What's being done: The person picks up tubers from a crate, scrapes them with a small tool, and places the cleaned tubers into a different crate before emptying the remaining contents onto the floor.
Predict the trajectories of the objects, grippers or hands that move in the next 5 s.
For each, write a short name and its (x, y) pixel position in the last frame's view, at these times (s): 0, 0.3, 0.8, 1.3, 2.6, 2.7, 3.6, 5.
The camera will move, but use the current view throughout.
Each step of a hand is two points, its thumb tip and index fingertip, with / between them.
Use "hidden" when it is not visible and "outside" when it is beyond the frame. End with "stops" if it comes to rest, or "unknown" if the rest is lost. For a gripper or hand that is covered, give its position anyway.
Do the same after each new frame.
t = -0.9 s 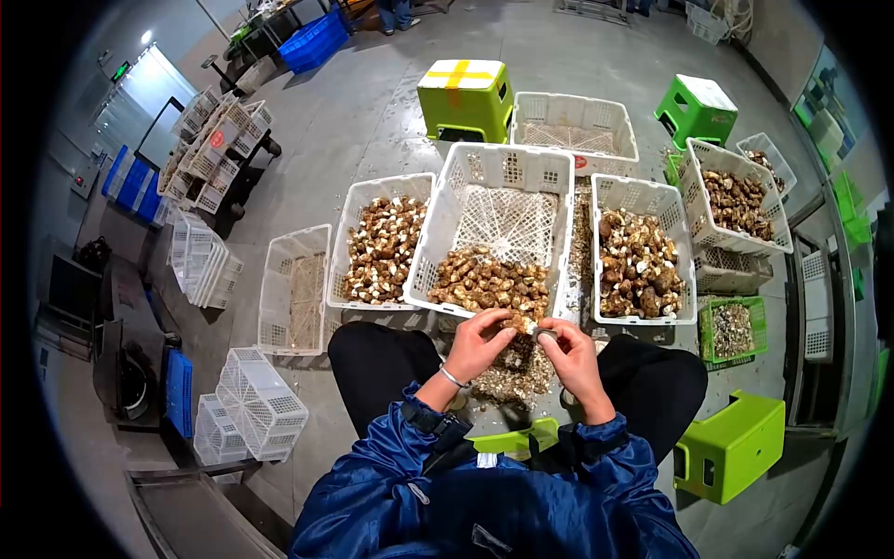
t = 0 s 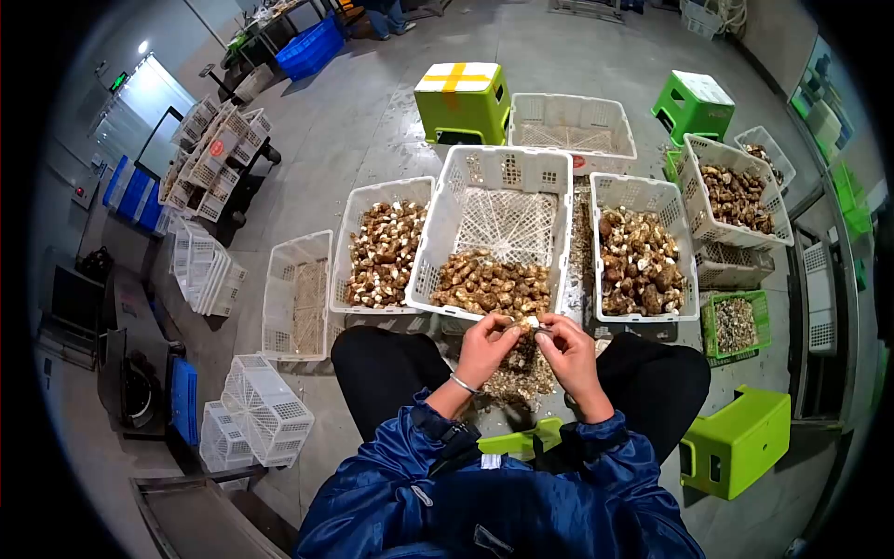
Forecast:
small metal scraping tool: (539, 328) (536, 328) (540, 328) (541, 329) (525, 350) (525, 347) (536, 324) (547, 322)
left hand: (516, 330)/(514, 325) (513, 326)/(517, 323) (507, 326)/(519, 324) (508, 324)/(521, 328) (496, 305)/(491, 287) (492, 302)/(489, 288) (483, 316)/(484, 297) (492, 323)/(492, 310)
right hand: (544, 334)/(545, 335) (542, 336)/(544, 334) (546, 337)/(548, 332) (546, 339)/(551, 338) (528, 355)/(533, 352) (529, 353)/(533, 350) (543, 330)/(545, 334) (553, 327)/(555, 334)

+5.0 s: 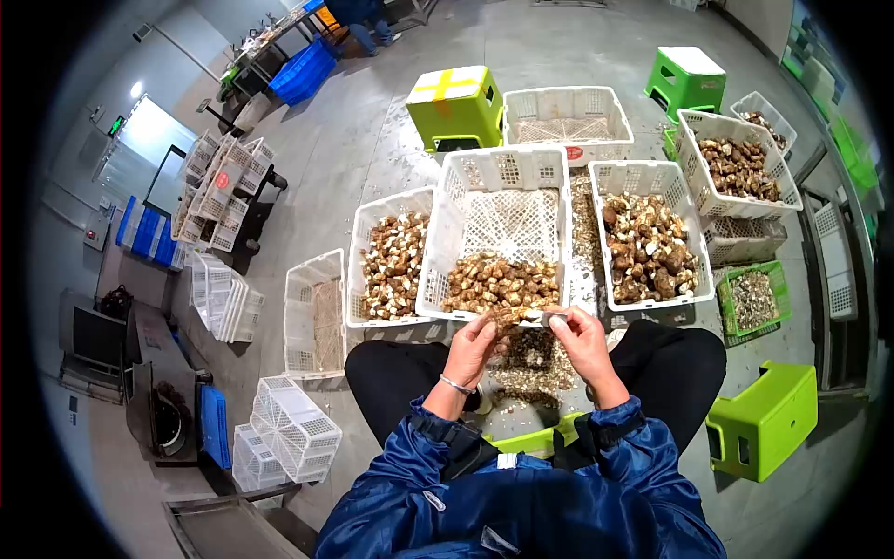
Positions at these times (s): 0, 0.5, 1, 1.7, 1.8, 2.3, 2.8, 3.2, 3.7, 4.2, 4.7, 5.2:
elongated brown tuber: (508, 316) (511, 318) (522, 303) (512, 250) (509, 255) (504, 255) (503, 269) (507, 281) (499, 292) (497, 294) (499, 304) (491, 297)
small metal scraping tool: (546, 317) (544, 320) (546, 306) (535, 245) (533, 251) (526, 253) (529, 267) (534, 275) (536, 281) (539, 281) (539, 288) (530, 287)
left hand: (493, 324)/(494, 311) (496, 325)/(495, 320) (508, 310)/(504, 311) (490, 251)/(496, 262) (485, 253)/(491, 266) (487, 258)/(488, 273) (490, 273)/(489, 290) (492, 286)/(492, 299) (501, 308)/(482, 283) (505, 319)/(482, 286) (509, 327)/(485, 295) (493, 309)/(470, 288)
right hand: (552, 322)/(555, 329) (550, 322)/(548, 322) (551, 310)/(559, 317) (542, 247)/(545, 254) (539, 252)/(544, 258) (532, 253)/(543, 263) (535, 265)/(545, 275) (541, 276)/(547, 286) (541, 281)/(539, 285) (545, 284)/(549, 293) (543, 283)/(549, 296) (536, 287)/(544, 295)

